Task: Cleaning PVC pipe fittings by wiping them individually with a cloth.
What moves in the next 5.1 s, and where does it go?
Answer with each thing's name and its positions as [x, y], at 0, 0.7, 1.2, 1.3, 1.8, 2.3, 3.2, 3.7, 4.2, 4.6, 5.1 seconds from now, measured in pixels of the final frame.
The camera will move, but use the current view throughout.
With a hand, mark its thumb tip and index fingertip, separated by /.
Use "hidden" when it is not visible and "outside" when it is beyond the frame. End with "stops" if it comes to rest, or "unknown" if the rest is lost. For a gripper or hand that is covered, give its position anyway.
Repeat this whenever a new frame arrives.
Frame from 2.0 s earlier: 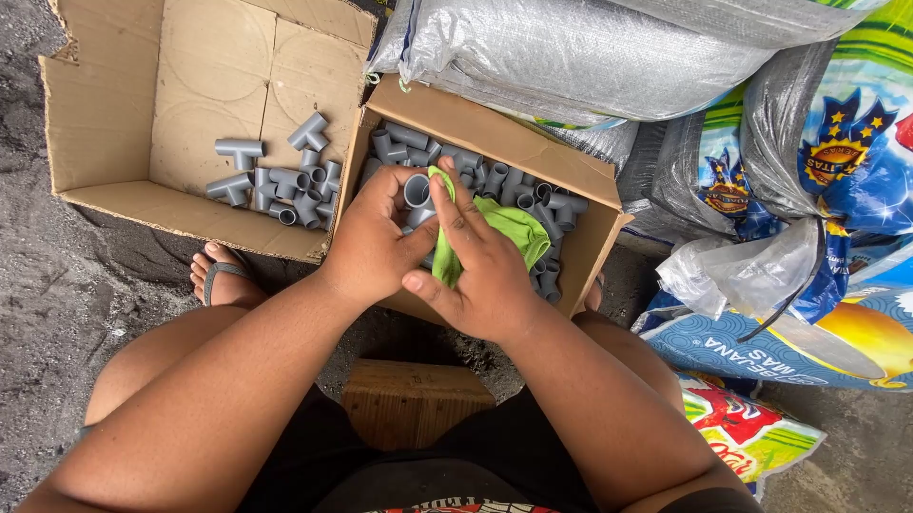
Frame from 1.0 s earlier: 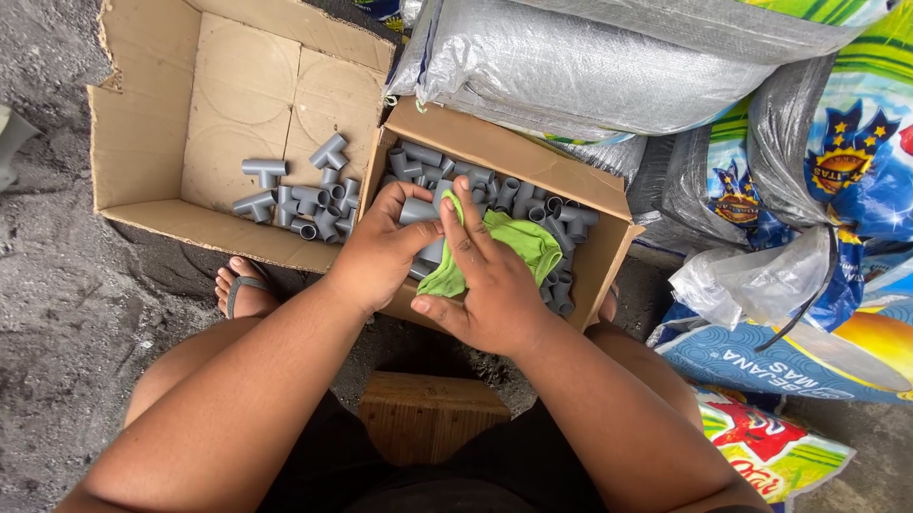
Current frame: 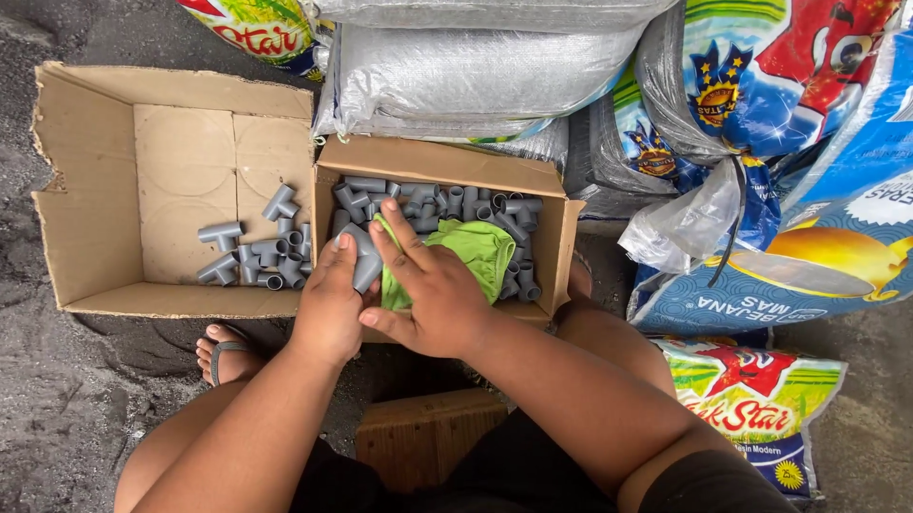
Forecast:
gray PVC tee fitting: [364, 256] [367, 241] [371, 221] [368, 229] [374, 223] [368, 218] [373, 225] [367, 234] [372, 230] [369, 233] [363, 244]
green cloth: [459, 259] [456, 248] [451, 248] [450, 243] [445, 242] [437, 237] [425, 248] [394, 259] [426, 248] [424, 254] [434, 256]
left hand: [343, 229]/[373, 252] [345, 220]/[369, 232] [341, 218]/[372, 223] [348, 218]/[375, 225] [380, 232]/[387, 235] [365, 227]/[366, 224] [350, 230]/[375, 231] [352, 228]/[371, 221] [380, 232]/[382, 213] [381, 232]/[378, 215] [384, 242]/[377, 232]
right hand: [365, 320]/[375, 228] [362, 307]/[370, 219] [363, 323]/[363, 235] [378, 287]/[386, 205] [373, 301]/[388, 205] [390, 254]/[381, 230] [394, 258]/[374, 247] [396, 233]/[384, 221] [401, 237]/[383, 211] [402, 249]/[382, 204] [385, 286]/[381, 218]

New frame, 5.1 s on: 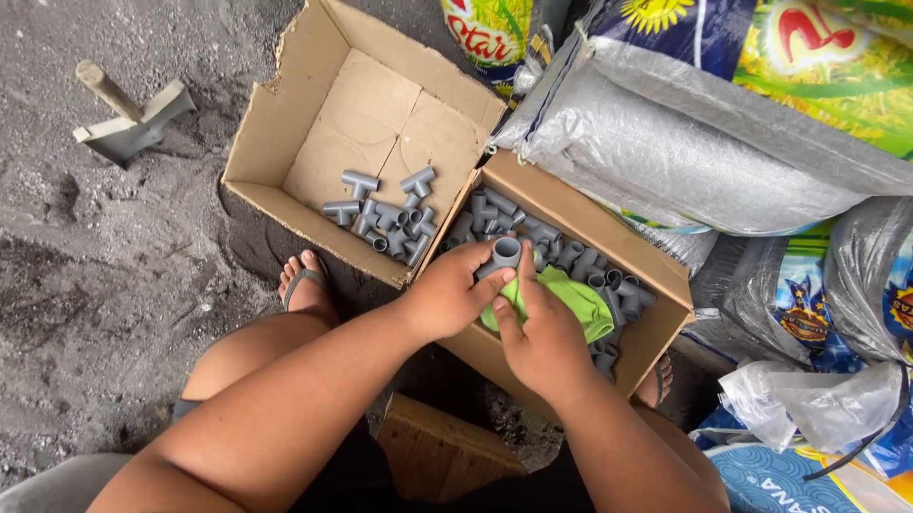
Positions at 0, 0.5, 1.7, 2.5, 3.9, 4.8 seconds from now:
gray PVC tee fitting: [502, 258] [512, 280] [510, 263] [510, 237] [502, 248] [524, 248]
green cloth: [556, 301] [563, 302] [554, 298] [574, 292] [562, 295] [539, 300]
left hand: [524, 267]/[516, 253] [527, 294]/[522, 268] [534, 288]/[520, 262] [489, 242]/[498, 247] [501, 249]/[498, 249] [528, 250]/[516, 249]
right hand: [499, 304]/[526, 242] [517, 314]/[543, 248] [544, 290]/[535, 254] [510, 279]/[504, 255] [522, 279]/[521, 242] [547, 266]/[543, 243]

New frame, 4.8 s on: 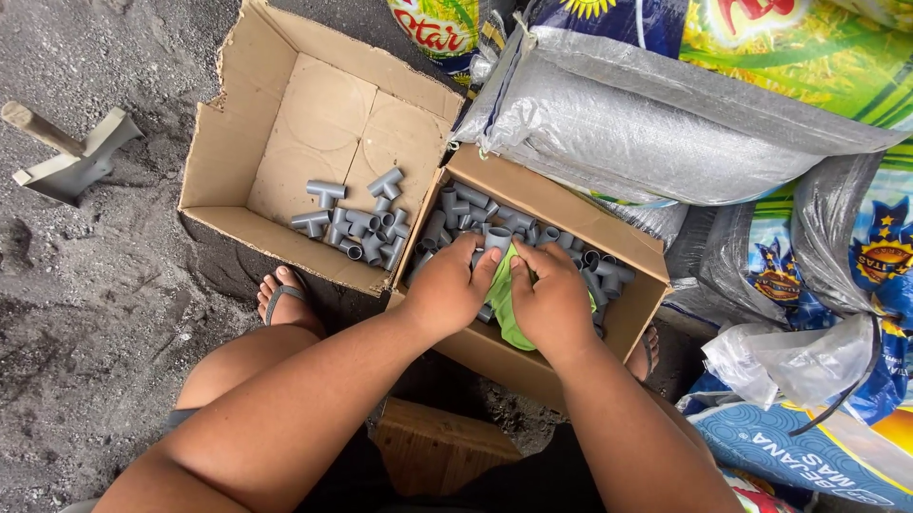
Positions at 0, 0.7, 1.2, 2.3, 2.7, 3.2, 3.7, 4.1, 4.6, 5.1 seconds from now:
gray PVC tee fitting: [495, 247] [491, 245] [488, 249] [508, 286] [488, 246] [495, 251] [483, 257] [478, 238] [494, 241] [493, 239]
green cloth: [516, 296] [537, 282] [543, 289] [553, 295] [551, 284] [550, 288] [552, 294] [543, 293] [544, 291] [521, 289]
left hand: [498, 249]/[489, 248] [488, 246]/[488, 248] [488, 248]/[483, 248] [512, 289]/[513, 265] [484, 245]/[482, 224] [496, 257]/[492, 235] [493, 268]/[476, 257] [482, 248]/[472, 247] [472, 248]/[483, 232] [478, 244]/[496, 251]
right hand: [521, 262]/[515, 239] [493, 285]/[512, 232] [484, 297]/[505, 239] [495, 296]/[504, 282] [486, 285]/[511, 237] [500, 277]/[512, 234] [490, 300]/[511, 233] [487, 285]/[493, 231] [487, 286]/[485, 247] [515, 278]/[517, 236]

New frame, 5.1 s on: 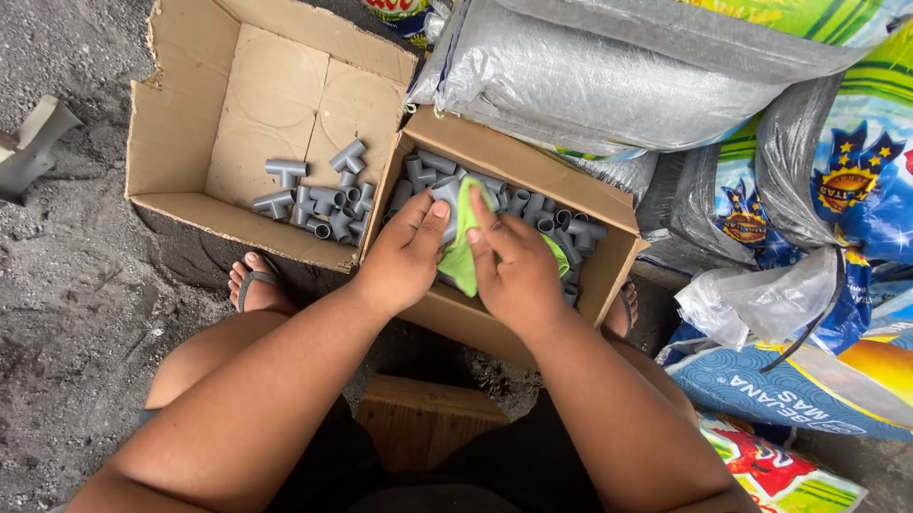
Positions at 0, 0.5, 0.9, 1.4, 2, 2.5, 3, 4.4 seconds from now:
gray PVC tee fitting: [454, 200] [486, 212] [522, 247] [495, 215] [492, 177] [484, 174] [488, 193] [486, 187]
green cloth: [485, 248] [530, 263] [535, 292] [497, 268] [501, 243] [494, 247] [497, 245] [501, 242]
left hand: [438, 205]/[459, 213] [446, 223]/[467, 216] [537, 260]/[531, 214] [497, 227]/[496, 189] [494, 189]/[492, 160] [481, 198]/[473, 155] [487, 210]/[485, 178] [494, 200]/[487, 204]
right hand: [479, 237]/[476, 193] [489, 272]/[483, 228] [536, 281]/[552, 232] [515, 258]/[522, 217] [517, 223]/[519, 174] [499, 231]/[502, 186] [514, 225]/[513, 181] [506, 211]/[506, 191]

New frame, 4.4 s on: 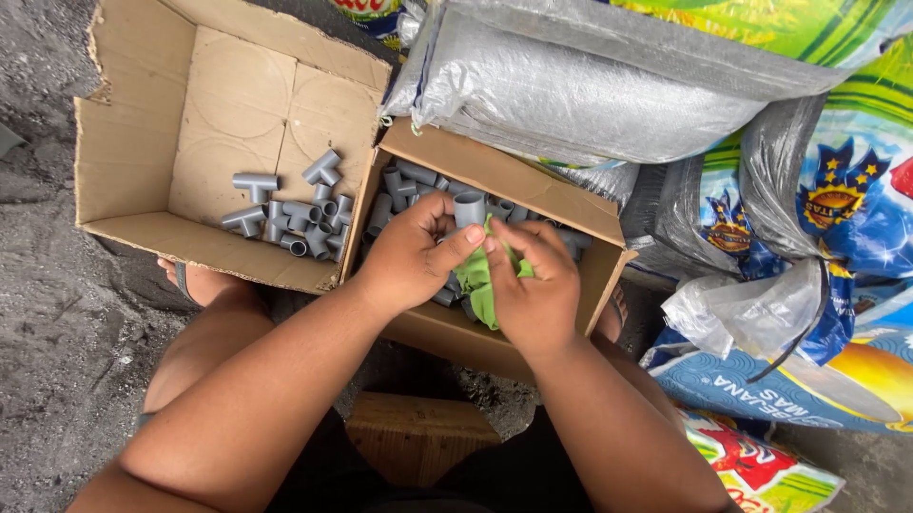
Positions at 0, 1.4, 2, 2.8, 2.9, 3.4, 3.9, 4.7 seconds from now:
gray PVC tee fitting: [468, 212] [461, 219] [463, 266] [443, 276] [463, 256] [459, 218] [456, 216] [464, 238]
green cloth: [486, 275] [502, 265] [489, 315] [487, 298] [482, 288] [493, 277] [474, 280] [483, 291]
left hand: [478, 228]/[470, 228] [441, 204]/[463, 211] [464, 265]/[480, 223] [435, 249]/[456, 228] [447, 268]/[457, 234] [458, 238]/[456, 206] [457, 229]/[456, 200] [463, 244]/[468, 218]
right hand: [490, 241]/[490, 222] [452, 266]/[446, 244] [496, 279]/[493, 259] [470, 268]/[465, 246] [499, 248]/[483, 246] [470, 252]/[469, 237] [479, 244]/[497, 196] [489, 238]/[480, 229]

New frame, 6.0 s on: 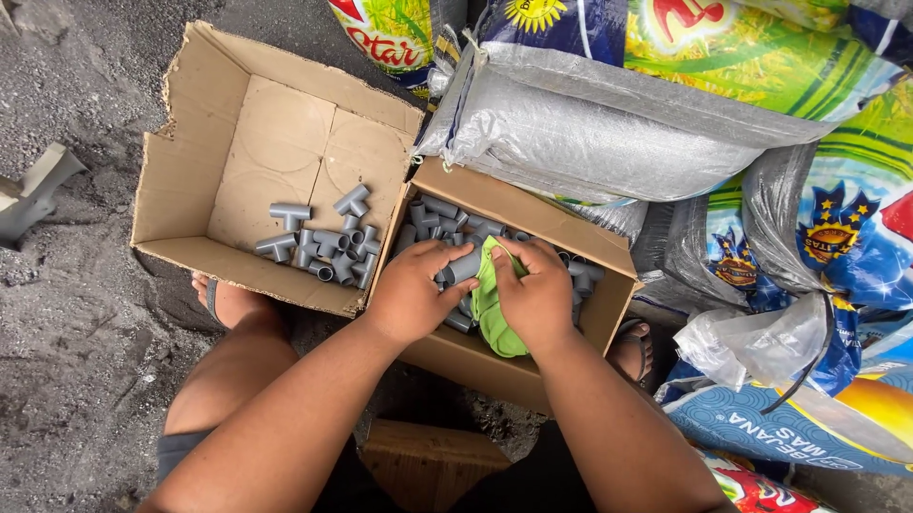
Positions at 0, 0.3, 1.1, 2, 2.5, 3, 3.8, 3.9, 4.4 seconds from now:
gray PVC tee fitting: [462, 266] [458, 273] [468, 281] [479, 286] [484, 307] [463, 306] [470, 310] [482, 320] [484, 312]
green cloth: [496, 299] [512, 298] [522, 301] [498, 319] [504, 327] [492, 317] [492, 327] [501, 327] [509, 316]
left hand: [470, 282]/[470, 245] [474, 281]/[469, 250] [479, 285]/[474, 270] [479, 283]/[474, 290] [495, 308]/[485, 312] [470, 317]/[466, 321] [469, 322]/[463, 326] [483, 335]/[476, 339] [481, 314]/[482, 318]
right hand: [500, 252]/[498, 237] [476, 273]/[473, 251] [488, 278]/[480, 261] [503, 285]/[494, 265] [505, 295]/[497, 277] [480, 303]/[470, 285] [494, 292]/[480, 282] [502, 299]/[487, 291] [505, 301]/[489, 292]

